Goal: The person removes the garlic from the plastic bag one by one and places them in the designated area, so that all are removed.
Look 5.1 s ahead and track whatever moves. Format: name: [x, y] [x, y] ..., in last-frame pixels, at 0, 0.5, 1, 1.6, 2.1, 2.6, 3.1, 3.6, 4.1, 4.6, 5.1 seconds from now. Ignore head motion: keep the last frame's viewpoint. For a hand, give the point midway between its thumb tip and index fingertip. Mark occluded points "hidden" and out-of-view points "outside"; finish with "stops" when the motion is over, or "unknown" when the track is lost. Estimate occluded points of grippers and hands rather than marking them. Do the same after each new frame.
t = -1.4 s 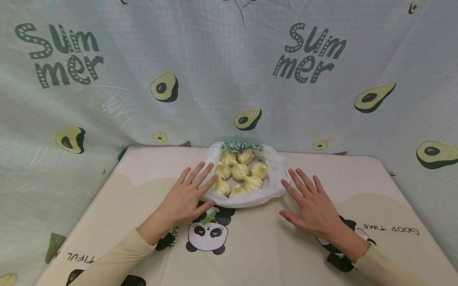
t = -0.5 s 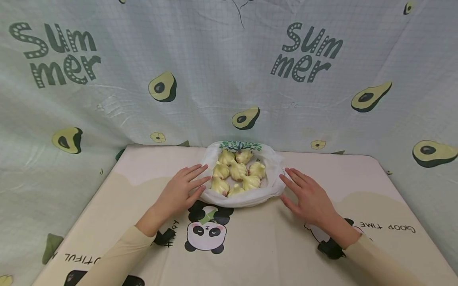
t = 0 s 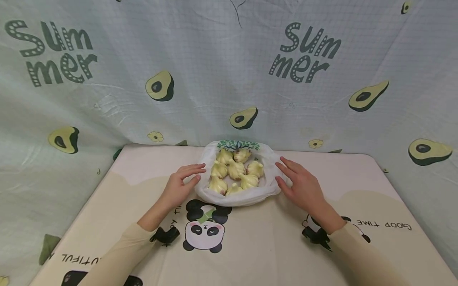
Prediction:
garlic bulb: [255, 168] [255, 168] [255, 168] [255, 168] [255, 168] [255, 166] [258, 160] [273, 152] [296, 153] [300, 171] [301, 176]
right hand: [274, 172] [268, 163] [257, 162] [255, 164] [254, 163] [257, 160] [262, 153] [279, 145] [302, 145] [305, 162] [304, 168]

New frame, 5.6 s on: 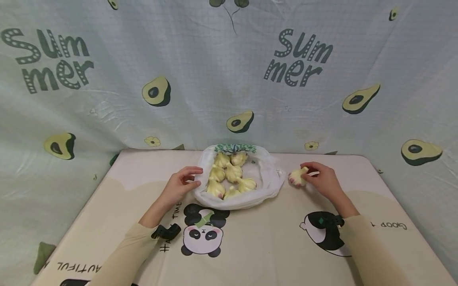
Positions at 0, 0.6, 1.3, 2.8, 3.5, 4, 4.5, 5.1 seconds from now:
right hand: [299, 170] [299, 172] [298, 173] [263, 169] [243, 175] [234, 179] [236, 183] [240, 178]

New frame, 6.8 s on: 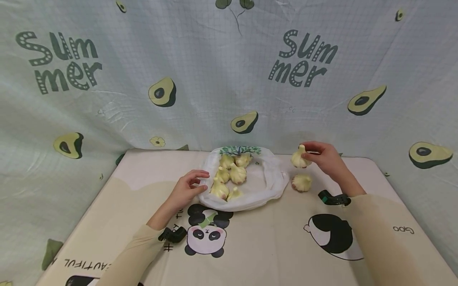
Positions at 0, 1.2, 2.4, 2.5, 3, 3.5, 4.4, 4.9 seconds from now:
garlic bulb: [301, 159] [320, 178] [323, 183] stops
right hand: [298, 150] [316, 171] [317, 175] [317, 174] [309, 170] [284, 166] [238, 187] [235, 190]

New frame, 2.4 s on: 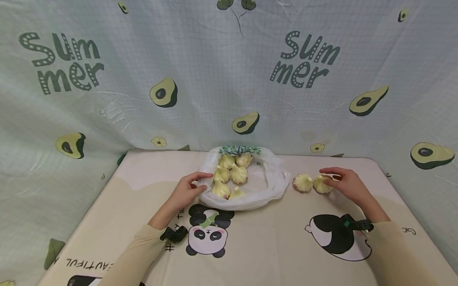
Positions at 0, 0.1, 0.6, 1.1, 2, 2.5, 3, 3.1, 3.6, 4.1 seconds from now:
garlic bulb: [237, 194] [237, 194] [237, 194] [237, 194] [237, 194] [237, 194] [236, 196] [236, 195] [239, 189] [244, 181]
right hand: [318, 177] [318, 175] [310, 171] [285, 167] [239, 188] [236, 191] [232, 193] [232, 191] [235, 183] [240, 173]

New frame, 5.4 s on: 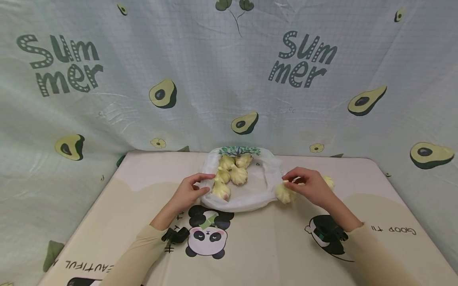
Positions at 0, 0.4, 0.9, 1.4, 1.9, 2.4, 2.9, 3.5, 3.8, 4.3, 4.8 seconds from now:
garlic bulb: [286, 193] [297, 198] [317, 198] [335, 199] [341, 197] stops
right hand: [281, 182] [293, 187] [315, 187] [334, 188] [342, 187] [344, 184] [345, 181] [332, 170] [311, 165] [269, 166] [239, 172]

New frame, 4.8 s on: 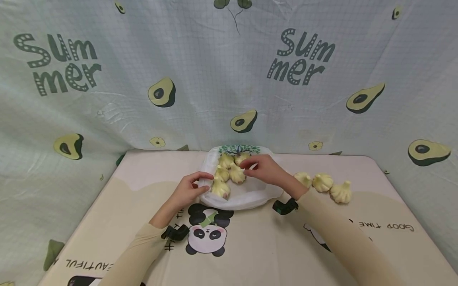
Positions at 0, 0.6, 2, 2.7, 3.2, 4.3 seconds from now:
garlic bulb: [220, 189] [220, 189] [223, 190] [233, 180] [247, 174] [291, 185]
right hand: [239, 170] [219, 176] [221, 182] [233, 170] [247, 163] [292, 174]

